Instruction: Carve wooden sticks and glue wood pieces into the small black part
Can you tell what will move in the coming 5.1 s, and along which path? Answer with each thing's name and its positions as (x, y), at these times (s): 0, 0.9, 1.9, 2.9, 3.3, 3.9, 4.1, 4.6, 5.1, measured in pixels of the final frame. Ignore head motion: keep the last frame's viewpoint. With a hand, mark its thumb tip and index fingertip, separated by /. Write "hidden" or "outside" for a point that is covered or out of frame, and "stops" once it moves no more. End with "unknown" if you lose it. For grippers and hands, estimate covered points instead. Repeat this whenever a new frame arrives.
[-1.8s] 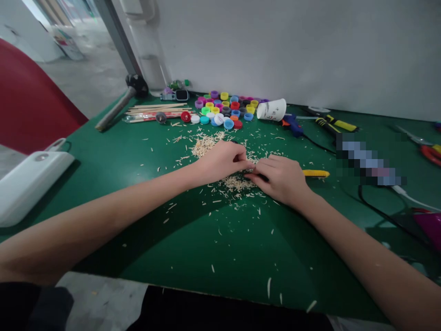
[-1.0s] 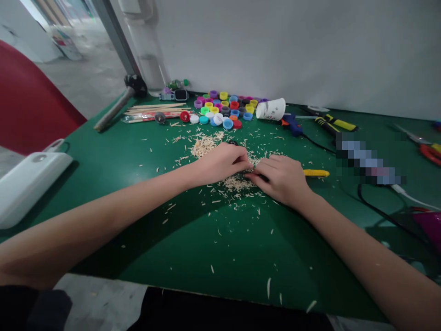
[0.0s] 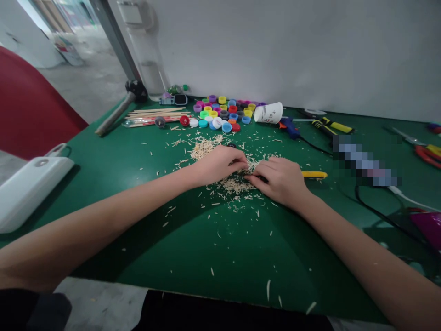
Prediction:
short wooden stick: (248, 168) (249, 168) (248, 167) (248, 166) (249, 167) (249, 168) (249, 169) (247, 154) (256, 159)
yellow-handled knife: (306, 174) (304, 173) (305, 173) (304, 173) (307, 173) (306, 172) (306, 173) (294, 178) (294, 178)
left hand: (247, 164)/(246, 169) (247, 165)/(251, 168) (245, 167)/(245, 164) (242, 166)/(246, 166) (243, 166)/(247, 166) (242, 169)/(248, 169) (242, 170)/(248, 169) (250, 150)/(248, 139) (256, 149)/(253, 140)
right hand: (248, 176)/(257, 178) (248, 177)/(256, 177) (248, 177)/(257, 179) (248, 177)/(257, 179) (247, 177)/(256, 179) (247, 177)/(255, 178) (247, 177)/(253, 177) (264, 169)/(262, 172) (263, 171)/(261, 174)

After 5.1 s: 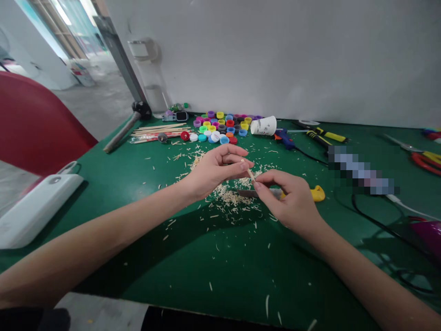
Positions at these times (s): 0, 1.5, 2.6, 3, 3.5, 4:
short wooden stick: (250, 173) (252, 171) (254, 173) (247, 192) (238, 215) (238, 215)
left hand: (248, 165)/(246, 157) (249, 165)/(255, 155) (251, 168)/(256, 158) (249, 181)/(251, 169) unknown
right hand: (256, 185)/(255, 188) (261, 181)/(261, 184) (257, 188)/(263, 191) (277, 165)/(274, 175) (257, 162)/(259, 156) (297, 150)/(290, 153)

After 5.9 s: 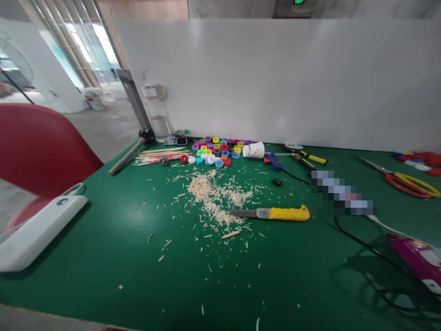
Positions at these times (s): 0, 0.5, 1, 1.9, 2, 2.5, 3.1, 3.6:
short wooden stick: (231, 234) (231, 234) (224, 215) (212, 183) (216, 181) (226, 197) (226, 205) (231, 210)
small round black part: (277, 182) (277, 182) (277, 182) (275, 177) (264, 183) (242, 203) (243, 208) (241, 211)

